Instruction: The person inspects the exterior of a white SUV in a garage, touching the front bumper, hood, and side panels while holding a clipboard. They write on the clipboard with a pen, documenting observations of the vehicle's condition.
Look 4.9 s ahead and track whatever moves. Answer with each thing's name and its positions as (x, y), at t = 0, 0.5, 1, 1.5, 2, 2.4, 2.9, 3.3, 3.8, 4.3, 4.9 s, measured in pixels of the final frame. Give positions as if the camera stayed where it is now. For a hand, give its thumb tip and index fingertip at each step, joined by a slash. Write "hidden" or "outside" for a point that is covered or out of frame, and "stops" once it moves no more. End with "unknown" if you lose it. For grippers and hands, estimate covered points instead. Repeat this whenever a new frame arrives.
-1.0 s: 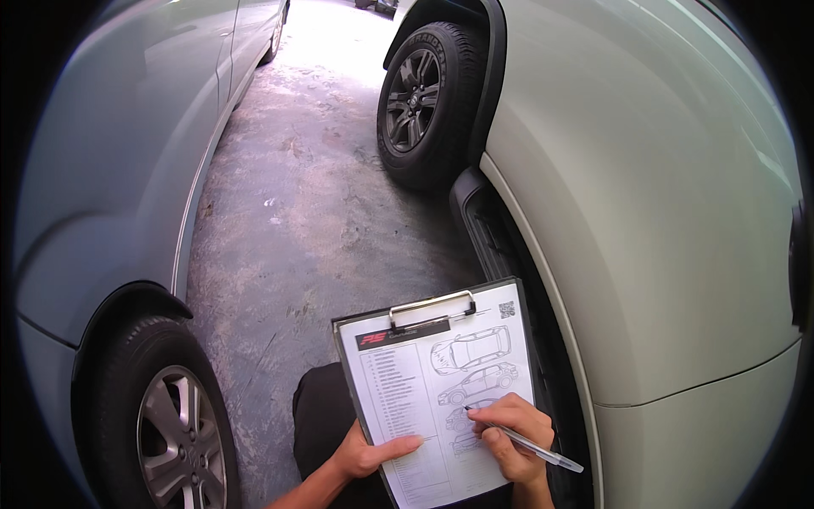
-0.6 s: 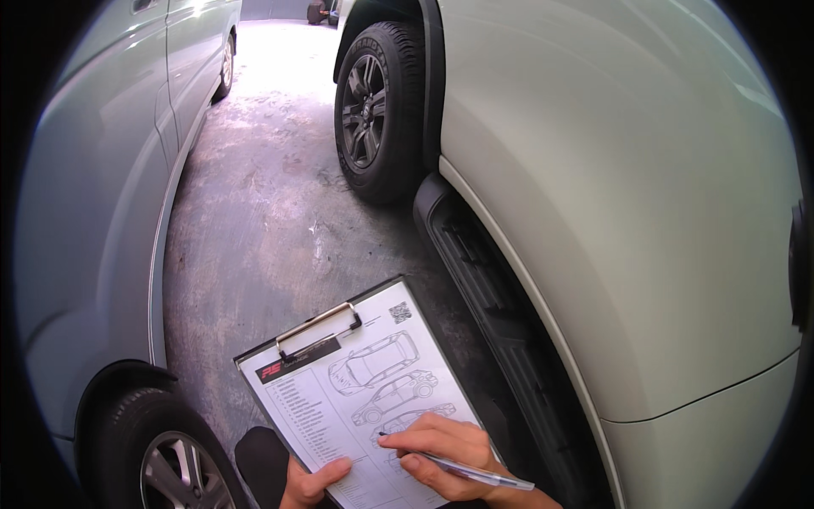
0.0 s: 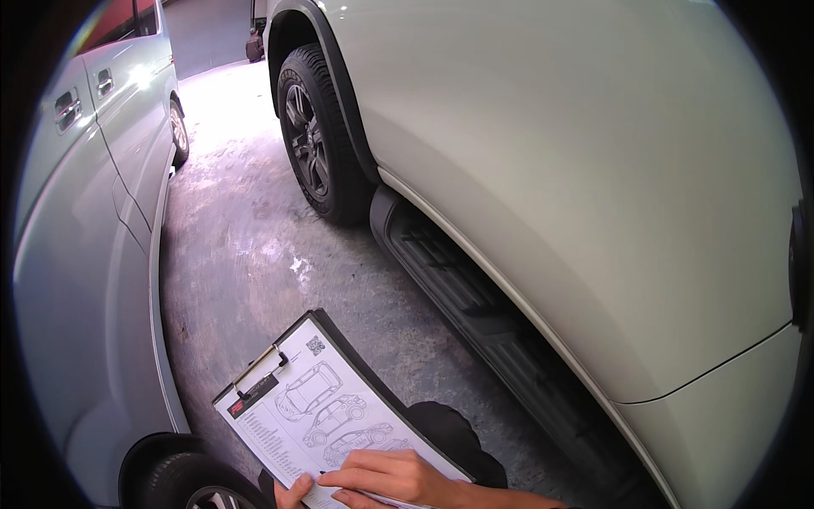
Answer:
black clipboard with inspection form: (328, 426) (313, 426) (318, 418) (358, 412) (381, 433) (384, 441) (385, 433) (385, 429) (391, 429) (401, 441) (391, 453)
clear ballpoint pen: (382, 498) (391, 486) (401, 490) (426, 498) (434, 484) (445, 485) (452, 462) (455, 456) (453, 452) (466, 476) (485, 477)
left hand: (307, 477)/(298, 450) (294, 468)/(283, 440) (292, 471)/(283, 442) (340, 467)/(338, 430) (358, 478)/(368, 450) (369, 495)/(379, 469) (374, 480)/(379, 451) (377, 478)/(379, 450) (372, 479)/(371, 446) (368, 484)/(374, 452) (369, 487)/(379, 465)
right hand: (343, 499)/(334, 489) (350, 478)/(338, 462) (356, 479)/(346, 466) (383, 488)/(366, 469) (406, 466)/(392, 452) (420, 469)/(408, 457) (423, 451)/(410, 436) (424, 444)/(409, 429) (423, 443)/(399, 428) (429, 467)/(421, 442) (447, 470)/(441, 459)

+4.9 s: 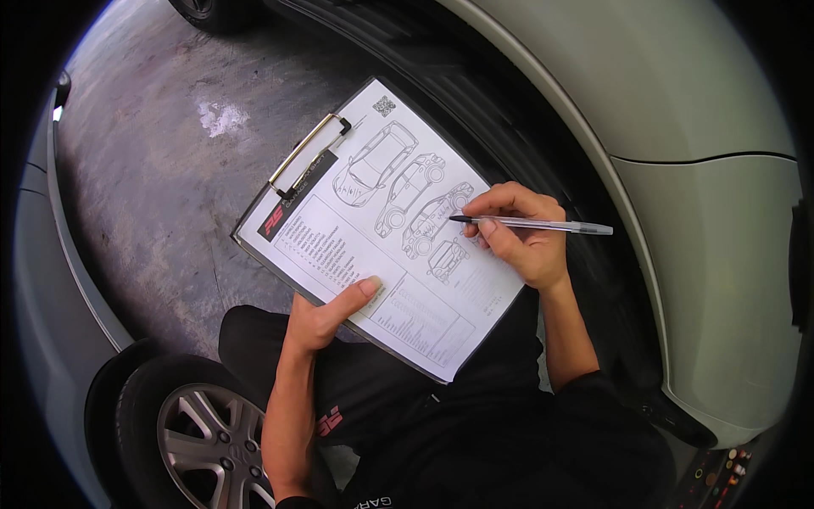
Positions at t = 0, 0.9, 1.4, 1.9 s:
black clipboard with inspection form: (385, 232) (376, 215) stops

